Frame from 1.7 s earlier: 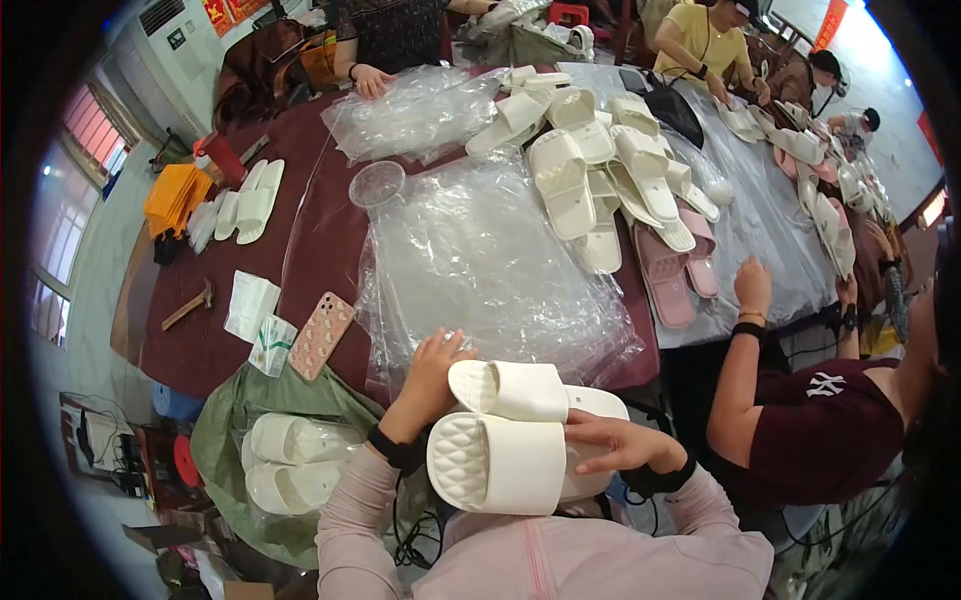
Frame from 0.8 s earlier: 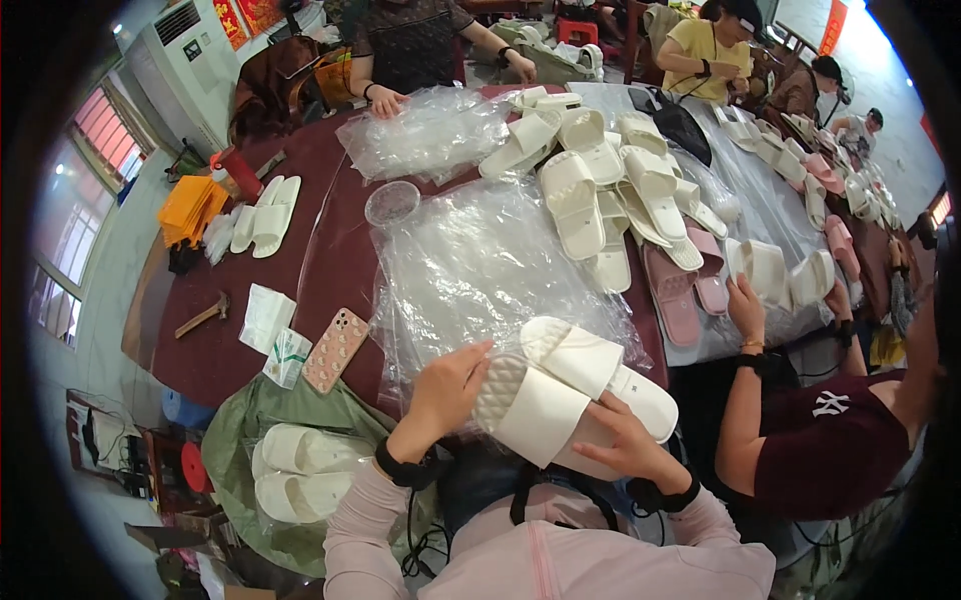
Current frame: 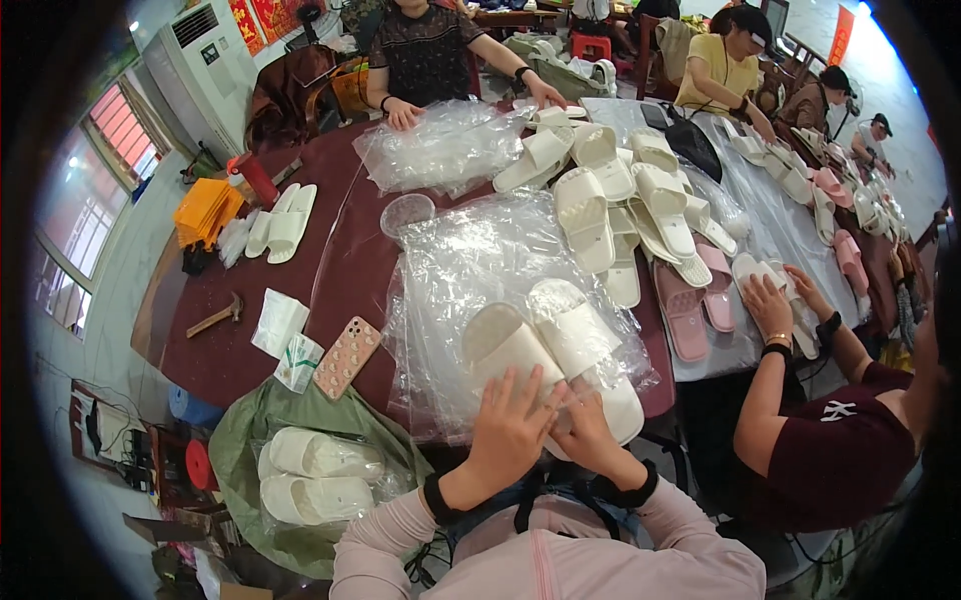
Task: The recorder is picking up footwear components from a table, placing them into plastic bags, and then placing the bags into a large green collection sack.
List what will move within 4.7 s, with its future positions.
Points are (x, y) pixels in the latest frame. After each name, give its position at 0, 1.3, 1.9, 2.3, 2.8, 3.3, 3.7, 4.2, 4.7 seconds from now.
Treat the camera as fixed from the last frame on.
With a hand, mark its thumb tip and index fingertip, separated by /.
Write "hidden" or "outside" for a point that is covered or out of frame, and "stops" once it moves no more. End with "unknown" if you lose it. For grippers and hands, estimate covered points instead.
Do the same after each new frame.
pair of white slippers: (550, 364) (513, 354) (420, 323) (281, 424) (292, 470) (283, 467) (295, 452) stops
clear plastic bag: (514, 322) (516, 357) (440, 349) (304, 441) (314, 486) (310, 480) (317, 468) stops
left hand: (549, 418)/(562, 385) (518, 429)/(541, 423) (486, 417)/(502, 382) (365, 501)/(372, 464) (285, 505)/(296, 505) (300, 513)/(283, 512) (296, 491)/(280, 496) (352, 489)/(322, 466) (430, 470)/(423, 452)
right hand: (545, 423)/(557, 385) (517, 379)/(523, 347) (547, 429)/(537, 410) (538, 399)/(533, 359) unknown

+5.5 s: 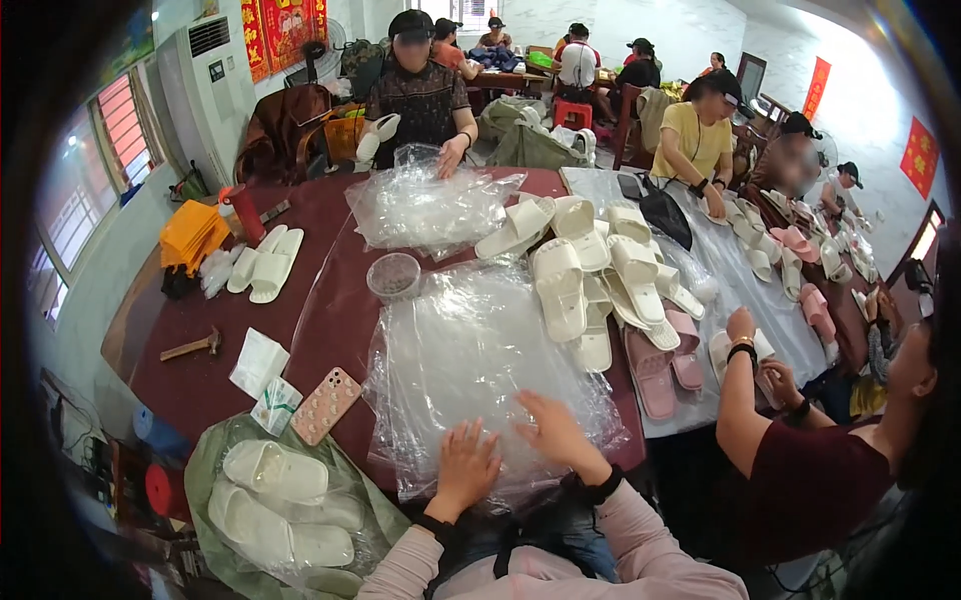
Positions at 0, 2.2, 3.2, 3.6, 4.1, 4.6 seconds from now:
white slipper: (559, 289) (461, 408) (482, 390) (477, 383) (521, 422) (541, 513)
white slipper: (581, 232) (581, 232) (521, 345) (516, 346) (527, 376) (544, 453)
left hand: (498, 458)/(496, 433) (495, 464)/(488, 442) (498, 460)/(489, 440) (498, 460)/(491, 437) (497, 462)/(492, 436) (483, 474)/(485, 449)
right hand: (518, 428)/(521, 397) (510, 423)/(500, 416) (494, 401)/(489, 377) (484, 387)/(484, 375) (542, 428)/(531, 397) (564, 526)/(542, 490)

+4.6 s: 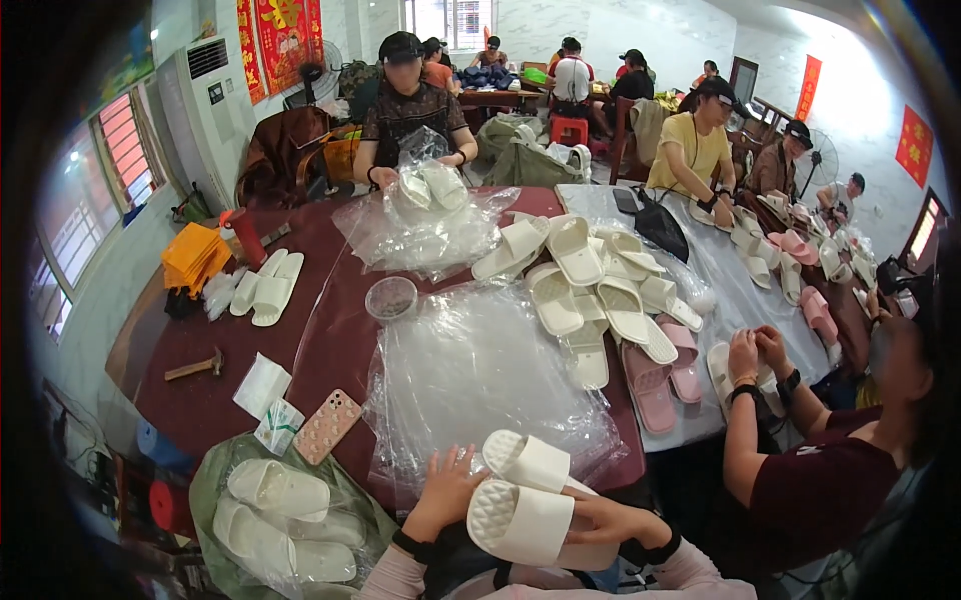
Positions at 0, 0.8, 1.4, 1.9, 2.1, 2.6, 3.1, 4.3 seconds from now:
white slipper: (538, 528) (536, 546) (534, 542) (528, 529) (527, 530) (541, 489) (528, 485) (529, 440)
white slipper: (541, 469) (530, 491) (530, 487) (538, 469) (531, 472) (571, 440) (557, 437) (579, 412)
clear plastic bag: (483, 393) (495, 389) (495, 391) (499, 387) (501, 388) (498, 392) (497, 390) (513, 392)
left hand: (484, 492)/(485, 467) (465, 476)/(468, 448) (460, 455)/(452, 420) (459, 450)/(465, 426) (464, 450)/(469, 428) (496, 470)/(506, 445) (504, 474)/(517, 450) (525, 498)/(546, 484)
right hand: (562, 541)/(540, 506) (559, 561)/(530, 529) (555, 558)/(529, 523) (547, 544)/(527, 511) (546, 543)/(527, 512) (544, 499)/(542, 470) (525, 496)/(524, 471) (538, 465)/(544, 448)

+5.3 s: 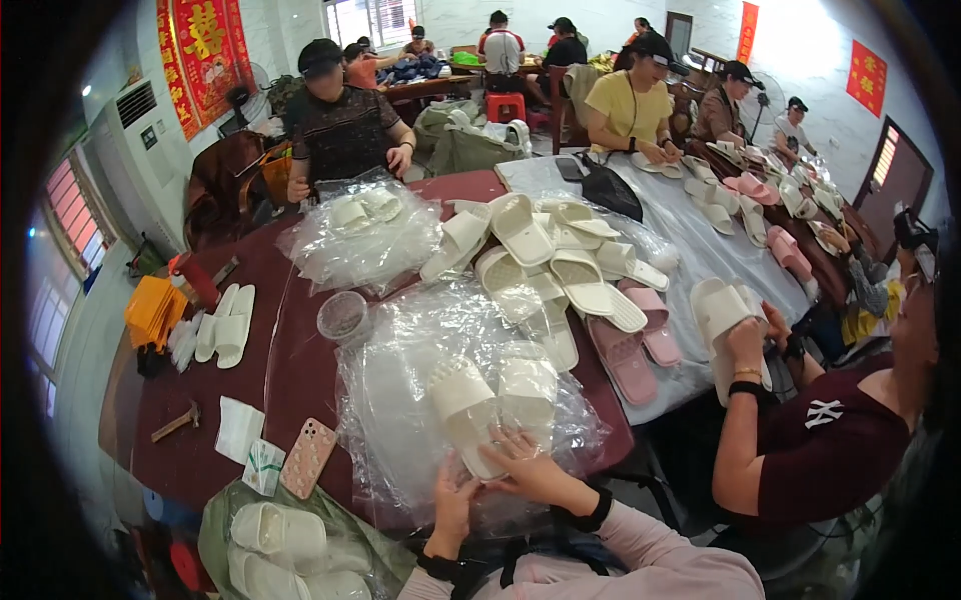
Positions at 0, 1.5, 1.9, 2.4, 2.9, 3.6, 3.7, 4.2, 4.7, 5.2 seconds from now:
white slipper: (468, 420) (457, 404) (457, 404) (457, 404) (450, 389) (458, 394) (456, 397) (484, 400) (510, 415) (448, 426)
white slipper: (527, 397) (511, 391) (511, 391) (511, 391) (508, 387) (515, 382) (515, 388) (524, 377) (516, 358) (508, 394)
clear plastic bag: (468, 405) (474, 406) (473, 405) (473, 406) (475, 403) (480, 405) (481, 407) (499, 411) (518, 416) (477, 423)
left hand: (480, 477)/(456, 450) (475, 470)/(467, 461) (469, 465)/(468, 462) (467, 466)/(471, 471) (464, 466)/(471, 466) (475, 471)/(480, 465) (484, 475)/(486, 465) (493, 488)/(479, 457) (476, 456)/(463, 432) (377, 382)/(363, 368)
right hand: (491, 482)/(483, 443) (513, 472)/(494, 443) (513, 455)/(504, 434) (490, 474)/(480, 457) (481, 485)/(475, 458) (495, 501)/(478, 437) (495, 494)/(479, 433) (549, 438)/(546, 408) (571, 432)/(574, 409) (522, 465)/(501, 435)

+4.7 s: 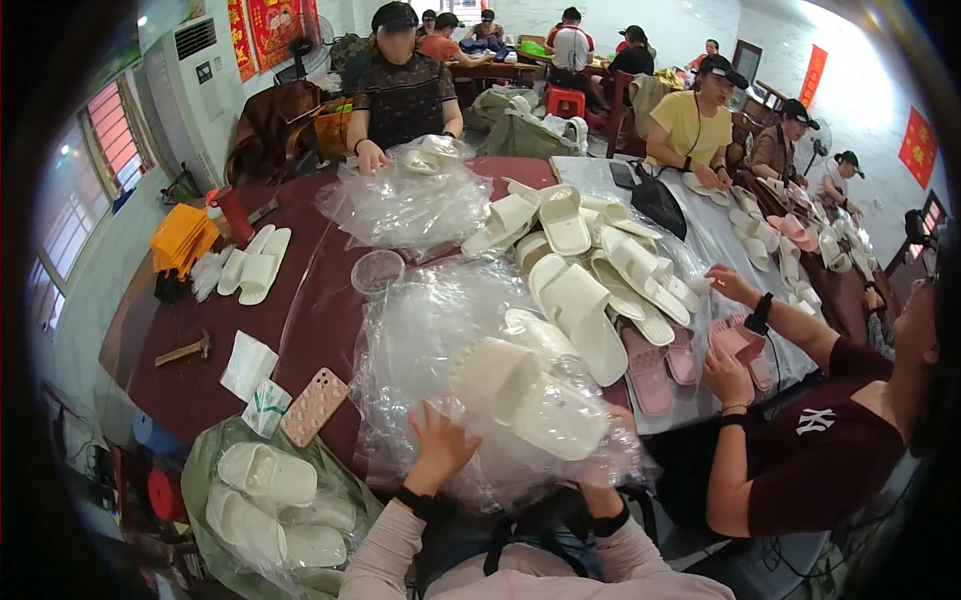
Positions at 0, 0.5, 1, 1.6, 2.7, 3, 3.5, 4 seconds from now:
white slipper: (529, 399) (461, 401) (456, 405) (456, 405) (525, 430) (520, 441) (478, 469) (429, 511)
white slipper: (544, 345) (527, 380) (526, 380) (526, 380) (522, 364) (493, 366) (437, 397) (378, 444)
clear plastic bag: (536, 402) (491, 403) (491, 404) (491, 404) (540, 419) (533, 427) (478, 453) (419, 497)
small clear plastic tub: (377, 274) (377, 274) (381, 274) (399, 279) (415, 302) stops
left hand: (481, 436)/(473, 409) (401, 344)/(389, 328) (408, 284)/(368, 265) (401, 287)/(381, 253) (408, 356)/(401, 318) (389, 488)/(383, 467) (410, 595)/(390, 587) outside/(395, 586)
right hand: (584, 428)/(591, 406) (526, 453)/(512, 419) (525, 463)/(495, 430) (522, 464)/(493, 430) (595, 433)/(596, 409) (621, 431)/(612, 407) (592, 414)/(569, 412) (510, 442)/(501, 438)

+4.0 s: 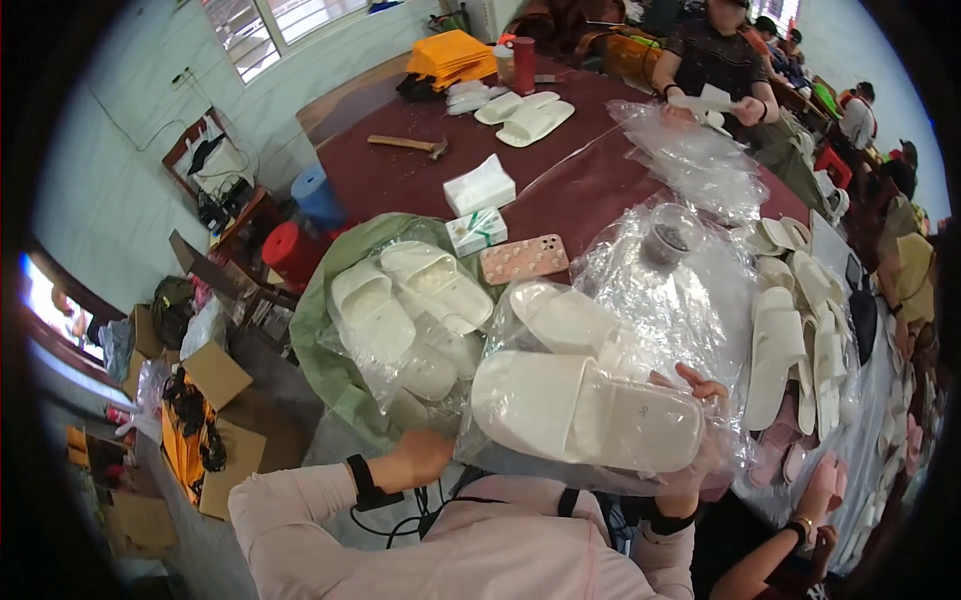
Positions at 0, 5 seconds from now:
left hand: (441, 464)/(448, 449) (544, 364)/(553, 354)
right hand: (703, 401)/(694, 394) (601, 372)/(626, 342)

